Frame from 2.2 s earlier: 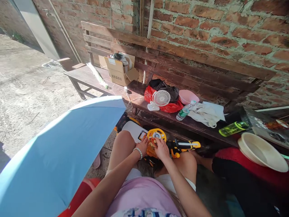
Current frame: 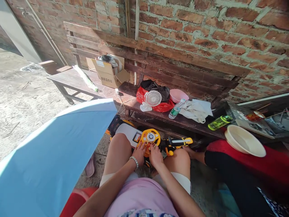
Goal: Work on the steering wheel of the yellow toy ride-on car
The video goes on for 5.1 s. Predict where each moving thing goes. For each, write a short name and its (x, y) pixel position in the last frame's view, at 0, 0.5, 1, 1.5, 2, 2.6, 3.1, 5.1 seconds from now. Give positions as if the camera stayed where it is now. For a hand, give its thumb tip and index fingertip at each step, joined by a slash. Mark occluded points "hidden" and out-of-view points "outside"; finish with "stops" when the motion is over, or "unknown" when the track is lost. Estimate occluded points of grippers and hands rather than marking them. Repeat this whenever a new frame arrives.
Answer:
orange and yellow cloth: (150, 146) (138, 140) (149, 149) (159, 141) (157, 138) (159, 136) (157, 129) (141, 131)
left hand: (141, 158)/(146, 147) (136, 151)/(139, 144) unknown
right hand: (153, 153)/(151, 146) (142, 138)/(140, 134) (151, 153)/(149, 153) (162, 140)/(159, 133) (157, 144)/(160, 137) (160, 141)/(161, 133) (157, 133)/(157, 129) (144, 134)/(143, 129)

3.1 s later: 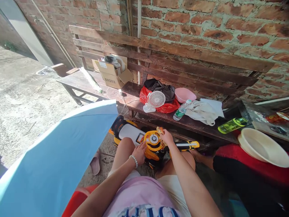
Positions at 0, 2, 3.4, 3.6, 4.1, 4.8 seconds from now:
orange and yellow cloth: (160, 131) (144, 134) (161, 150) (172, 135) (175, 141) (179, 145)
right hand: (161, 135)/(161, 131) (147, 136)/(146, 131) (165, 154)/(162, 143) (173, 143)/(172, 134) (178, 141)/(177, 140) (177, 144)/(176, 142)

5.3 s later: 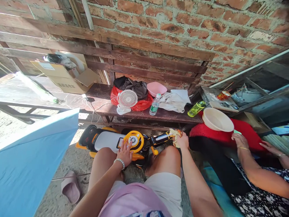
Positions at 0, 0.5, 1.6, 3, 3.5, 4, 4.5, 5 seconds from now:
orange and yellow cloth: (175, 134) (159, 144) (168, 133) (170, 135) (174, 137) (178, 135) (162, 138) (150, 139)
right hand: (178, 135)/(180, 132) (161, 150)/(159, 141) (170, 136)/(166, 129) (171, 132)/(172, 131) (175, 132)/(177, 133) (177, 134)/(178, 131) (164, 139)/(161, 136) (147, 145)/(145, 139)

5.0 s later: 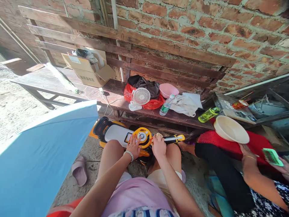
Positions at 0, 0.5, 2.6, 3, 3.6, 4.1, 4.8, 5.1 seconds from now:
orange and yellow cloth: (158, 137) hidden hidden (146, 156) (150, 138) (137, 132) (148, 131) (147, 134)
left hand: (139, 147)/(140, 137) (139, 147)/(140, 137) (139, 147)/(139, 138) (139, 148)/(139, 138) (135, 136)/(134, 130) (134, 138)/(135, 134) (135, 137)/(137, 131) (135, 137)/(137, 131)
right hand: (154, 143)/(153, 137) (146, 152)/(145, 147) unknown

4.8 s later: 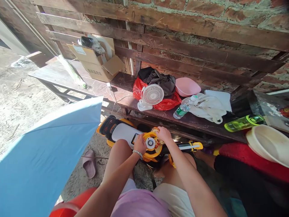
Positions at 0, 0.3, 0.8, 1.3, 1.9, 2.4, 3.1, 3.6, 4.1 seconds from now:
orange and yellow cloth: (158, 135) (156, 139) (147, 137) (149, 141) (147, 135) (148, 138) (151, 145) stops
left hand: (142, 141)/(145, 134) (143, 140)/(145, 134) (142, 140)/(144, 134) (142, 140)/(145, 134) (142, 140)/(145, 134) (142, 140)/(145, 134) (144, 130)/(143, 125) (141, 103)/(142, 105) unknown
right hand: (157, 132)/(157, 130) (156, 146)/(155, 141) (152, 138)/(150, 136) (153, 145)/(152, 139) (152, 137)/(149, 131) (152, 141)/(150, 137) (153, 154)/(151, 147) stops

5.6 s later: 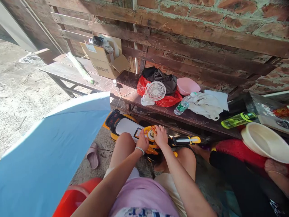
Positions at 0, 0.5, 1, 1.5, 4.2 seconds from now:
orange and yellow cloth: (154, 130) (144, 131) (157, 130) (152, 148) (156, 140)
right hand: (156, 133)/(156, 127) (147, 129)/(145, 128) (159, 134)/(159, 129) (156, 153)/(154, 145) (157, 143)/(159, 139)

